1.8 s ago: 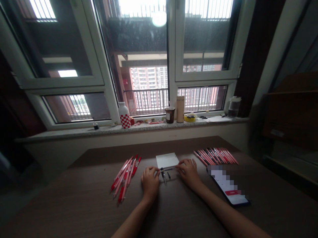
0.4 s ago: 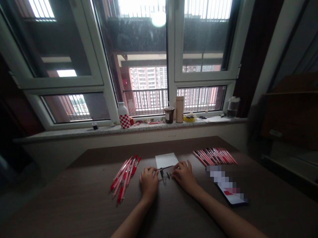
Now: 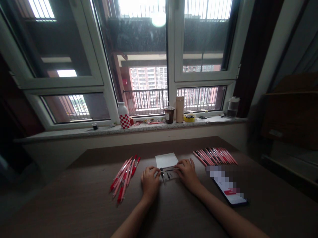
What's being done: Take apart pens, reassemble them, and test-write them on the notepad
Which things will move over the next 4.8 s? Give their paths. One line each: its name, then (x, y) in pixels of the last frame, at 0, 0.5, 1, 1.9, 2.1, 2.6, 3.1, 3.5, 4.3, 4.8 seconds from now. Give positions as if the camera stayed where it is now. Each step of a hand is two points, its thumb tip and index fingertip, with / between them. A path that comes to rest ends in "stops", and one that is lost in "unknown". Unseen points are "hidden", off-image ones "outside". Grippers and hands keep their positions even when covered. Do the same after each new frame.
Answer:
thin pen refill: (168, 170) (172, 171) (173, 172) (172, 173) (172, 173) (174, 176) stops
black rubber pen grip: hidden hidden hidden hidden hidden (182, 171) (184, 170) (178, 169) (175, 167) (175, 170)
short clear pen tube: hidden hidden hidden hidden hidden (179, 169) (180, 169) (175, 169) stops
left hand: (159, 172)/(160, 171) (159, 172)/(160, 167) (159, 172)/(160, 169) (159, 172)/(160, 170) (159, 172)/(160, 170) (161, 173)/(162, 171) (162, 174)/(163, 172) (165, 176)/(167, 171) (169, 171)/(171, 170) (169, 172)/(171, 170)
right hand: (176, 170)/(174, 168) (175, 173)/(175, 173) (175, 176)/(178, 176) (174, 177)/(177, 178) (174, 175)/(177, 177) (181, 173)/(183, 170) (182, 171)/(183, 171) (180, 170)/(179, 169) (180, 165)/(179, 167) (179, 165)/(178, 173)

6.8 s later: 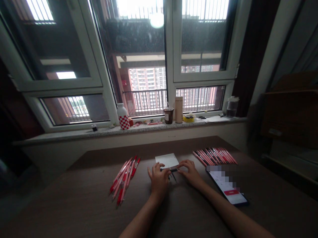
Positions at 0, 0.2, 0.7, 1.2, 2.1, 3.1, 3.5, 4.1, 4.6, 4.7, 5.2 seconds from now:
right hand: (178, 170)/(178, 168) (179, 168)/(178, 169) (178, 170)/(177, 169) (178, 169)/(178, 170) (182, 171)/(180, 170) (182, 171)/(180, 169) (179, 171)/(175, 168) (180, 170)/(178, 169) (181, 173)/(181, 171) (180, 175)/(181, 173) (181, 174)/(183, 173)

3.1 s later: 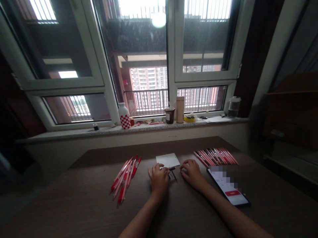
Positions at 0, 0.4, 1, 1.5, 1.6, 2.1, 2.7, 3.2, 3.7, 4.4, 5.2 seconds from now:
black rubber pen grip: (172, 169) (174, 170) (177, 169) (178, 169) (178, 171) (180, 171) stops
short clear pen tube: (170, 169) (172, 170) (172, 170) (170, 169) (170, 169) (170, 169) (171, 169) (174, 171) (176, 171) (177, 171) (179, 172)
left hand: (168, 171)/(169, 170) (169, 173)/(171, 170) (168, 172)/(170, 170) (166, 170)/(167, 170) (166, 170)/(167, 169) (166, 170)/(168, 170) (167, 171)/(169, 170) (170, 173)/(171, 171) (168, 171)/(169, 168) (168, 171)/(170, 170) (165, 168)/(166, 165)
right hand: (183, 171)/(181, 169) (179, 170)/(176, 168) (181, 170)/(179, 169) (181, 173)/(182, 171) (181, 174)/(182, 172) (182, 174)/(184, 173) (182, 173)/(185, 172) (179, 173)/(177, 172) (180, 173)/(181, 175) (180, 176)/(181, 177) (184, 169)/(181, 169)

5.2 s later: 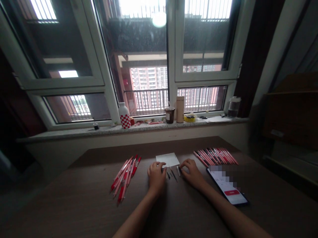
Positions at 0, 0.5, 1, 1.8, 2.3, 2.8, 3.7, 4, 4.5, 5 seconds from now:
small black pen tip piece: (168, 176) (168, 176) (168, 176) (168, 176) (168, 176) (169, 173) (171, 168) stops
left hand: (165, 168)/(166, 164) (156, 174)/(156, 170) (158, 176)/(159, 173) (158, 176)/(159, 173) (158, 176)/(159, 173) (158, 175)/(159, 173) (167, 180)/(166, 175) (166, 179)/(166, 176) stops
right hand: (183, 169)/(181, 169) (189, 172)/(183, 165) (188, 172)/(182, 165) (180, 170)/(177, 166) (171, 179)/(168, 174) (170, 178)/(168, 176) (174, 171)/(171, 170) stops

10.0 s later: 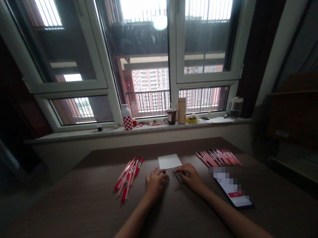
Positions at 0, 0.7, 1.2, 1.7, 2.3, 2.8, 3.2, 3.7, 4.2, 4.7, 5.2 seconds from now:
left hand: (162, 181)/(169, 177) (164, 178)/(168, 177) (166, 178)/(167, 175) (165, 177)/(166, 175) (165, 177)/(167, 175) (168, 178)/(170, 176) (168, 179)/(171, 176) (168, 179)/(169, 176) (166, 177)/(167, 174) stops

